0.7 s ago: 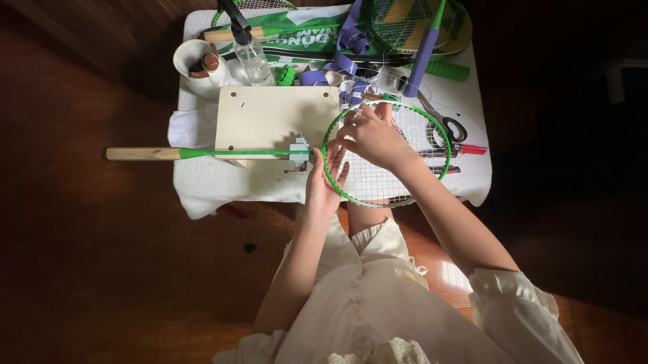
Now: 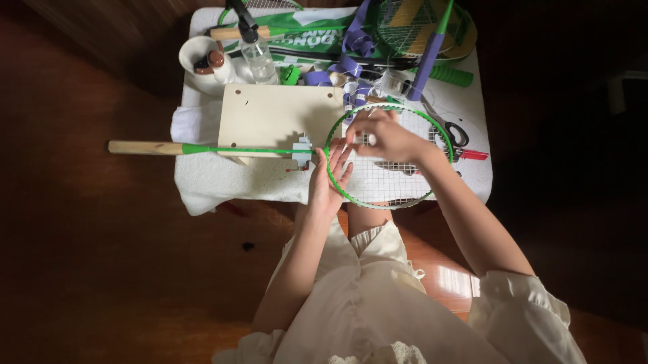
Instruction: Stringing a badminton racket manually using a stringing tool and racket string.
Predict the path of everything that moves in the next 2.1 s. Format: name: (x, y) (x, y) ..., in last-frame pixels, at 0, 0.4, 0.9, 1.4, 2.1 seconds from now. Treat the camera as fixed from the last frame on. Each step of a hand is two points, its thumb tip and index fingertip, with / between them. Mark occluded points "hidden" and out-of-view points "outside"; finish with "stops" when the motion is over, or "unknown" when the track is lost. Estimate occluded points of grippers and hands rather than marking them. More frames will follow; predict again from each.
right hand: (357, 153)/(351, 143) (345, 145)/(345, 139) (341, 147)/(340, 140) (344, 142)/(345, 135) (343, 151)/(340, 139)

